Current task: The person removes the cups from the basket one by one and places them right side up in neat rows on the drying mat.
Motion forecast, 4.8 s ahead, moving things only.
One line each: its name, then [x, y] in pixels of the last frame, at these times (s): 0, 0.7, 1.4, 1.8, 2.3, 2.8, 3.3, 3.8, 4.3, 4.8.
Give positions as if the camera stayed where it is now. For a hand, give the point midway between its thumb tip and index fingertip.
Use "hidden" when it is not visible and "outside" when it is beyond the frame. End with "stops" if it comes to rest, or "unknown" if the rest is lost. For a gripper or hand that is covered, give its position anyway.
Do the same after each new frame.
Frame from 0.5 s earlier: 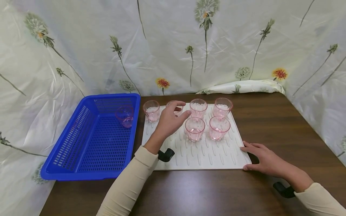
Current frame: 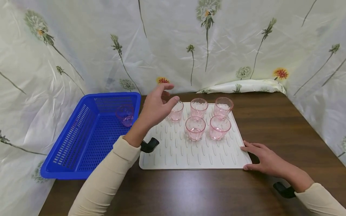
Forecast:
clear pink cup: [126, 116] [126, 116] [126, 116] [126, 116] [126, 114] [126, 113] [115, 101] [115, 95] [138, 81] [172, 97]
left hand: [183, 93] [129, 93] [126, 108] [133, 112] [135, 110] [134, 110] [124, 97] [121, 91] [145, 78] [180, 94]

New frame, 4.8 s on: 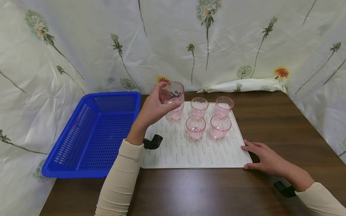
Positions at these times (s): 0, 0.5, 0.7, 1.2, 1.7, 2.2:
clear pink cup: [172, 97] [173, 112] [173, 116] [175, 123] [176, 126] [175, 126]
left hand: [180, 94] [181, 110] [180, 113] [182, 120] [183, 122] [181, 123]

